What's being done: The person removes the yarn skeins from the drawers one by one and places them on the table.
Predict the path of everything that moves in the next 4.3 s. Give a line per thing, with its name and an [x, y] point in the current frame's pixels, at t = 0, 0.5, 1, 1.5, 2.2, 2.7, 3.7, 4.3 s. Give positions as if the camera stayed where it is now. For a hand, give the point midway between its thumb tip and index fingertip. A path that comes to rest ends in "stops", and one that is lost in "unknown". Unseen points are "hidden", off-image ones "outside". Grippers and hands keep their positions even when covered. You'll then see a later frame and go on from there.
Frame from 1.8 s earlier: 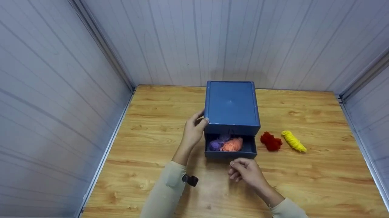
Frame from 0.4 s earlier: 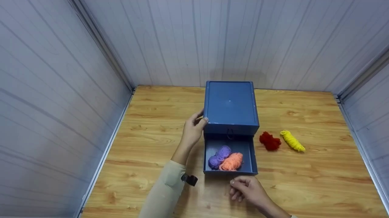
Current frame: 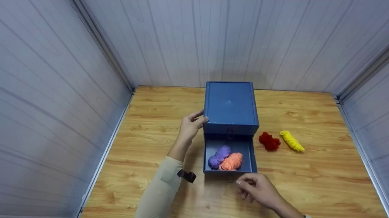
orange yarn skein: [232, 162] [232, 162] [232, 162] [230, 163] [229, 165] [229, 164] [259, 148] [275, 150]
right hand: [234, 182] [237, 164] [232, 158] [230, 159] [230, 162] [231, 160] [265, 145] [280, 148]

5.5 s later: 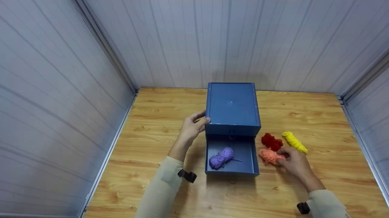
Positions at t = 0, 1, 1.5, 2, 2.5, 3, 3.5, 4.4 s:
purple yarn skein: [221, 158] [221, 158] [221, 158] [221, 158] [221, 158] [221, 160] [222, 160] [230, 153]
right hand: [275, 155] [260, 146] [247, 149] [235, 152] [226, 154] [224, 156] [225, 156] [234, 150]

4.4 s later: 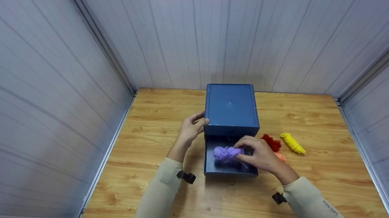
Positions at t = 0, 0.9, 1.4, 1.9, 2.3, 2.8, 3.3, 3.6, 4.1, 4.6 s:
purple yarn skein: [229, 154] [262, 144] [283, 147] [294, 154] [294, 158] stops
right hand: [233, 152] [269, 144] [289, 146] [299, 153] [298, 157] [300, 156] [295, 150] [283, 148] [267, 154] [258, 164]

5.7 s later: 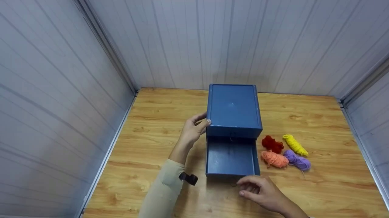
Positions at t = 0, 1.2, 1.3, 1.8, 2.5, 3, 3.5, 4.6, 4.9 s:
blue plastic drawer: [232, 159] [232, 159] [232, 159] [232, 159] [233, 156] [232, 151] [232, 146] [232, 141] [232, 141]
right hand: [237, 188] [230, 189] [230, 189] [229, 188] [230, 180] [230, 169] [229, 159] [231, 149] [235, 150]

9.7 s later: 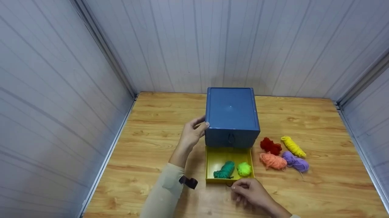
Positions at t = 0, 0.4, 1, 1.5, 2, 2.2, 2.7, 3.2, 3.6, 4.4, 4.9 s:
teal yarn skein: [226, 171] [226, 171] [226, 171] [226, 171] [225, 171] [224, 172] [220, 170] [221, 167] [226, 166] [248, 164] [263, 166]
right hand: [229, 187] [231, 178] [228, 169] [227, 164] [225, 168] [223, 169] [220, 167] [220, 165] [224, 163] [249, 163] [263, 164]

